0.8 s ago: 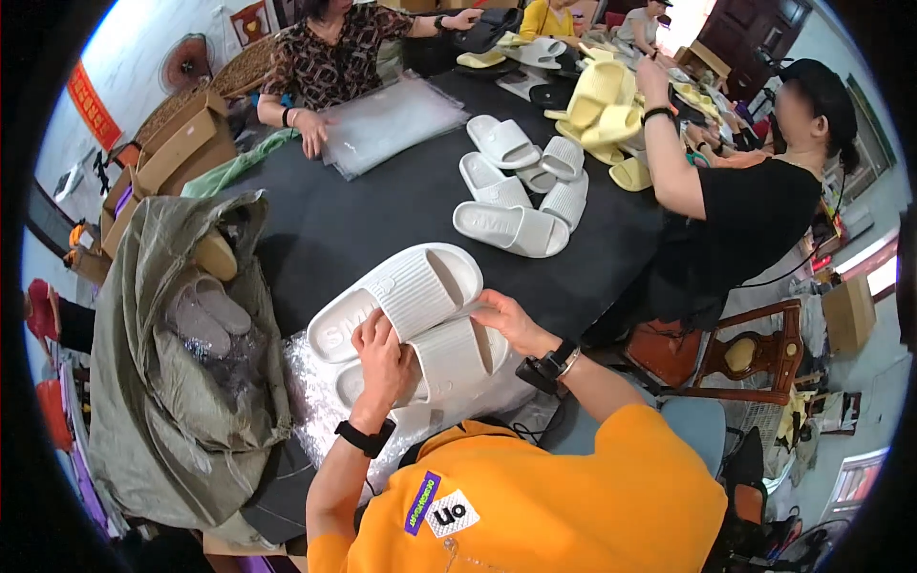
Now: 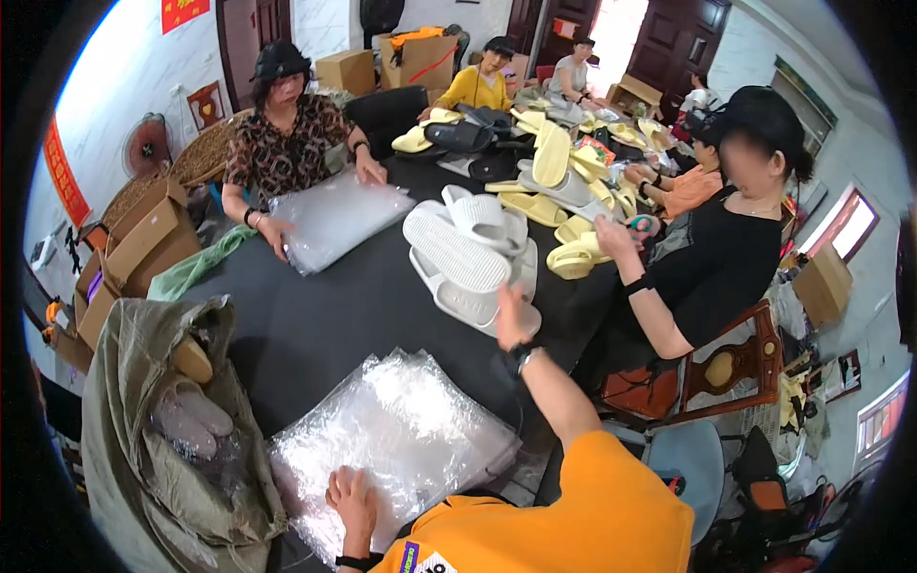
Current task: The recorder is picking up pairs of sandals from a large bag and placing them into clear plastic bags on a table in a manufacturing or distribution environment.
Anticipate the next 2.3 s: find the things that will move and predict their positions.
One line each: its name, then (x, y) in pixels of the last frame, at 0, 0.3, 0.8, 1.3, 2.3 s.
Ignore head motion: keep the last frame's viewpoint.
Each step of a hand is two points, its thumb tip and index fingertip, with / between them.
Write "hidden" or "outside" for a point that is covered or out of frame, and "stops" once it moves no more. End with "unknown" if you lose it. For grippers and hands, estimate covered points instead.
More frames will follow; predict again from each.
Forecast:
stack of clear plastic bags: (390, 441) (381, 456) stops
right hand: (498, 292)/(512, 287) (450, 401)/(466, 396) (449, 398)/(474, 384) (435, 445)/(426, 432) (437, 425)/(438, 415)

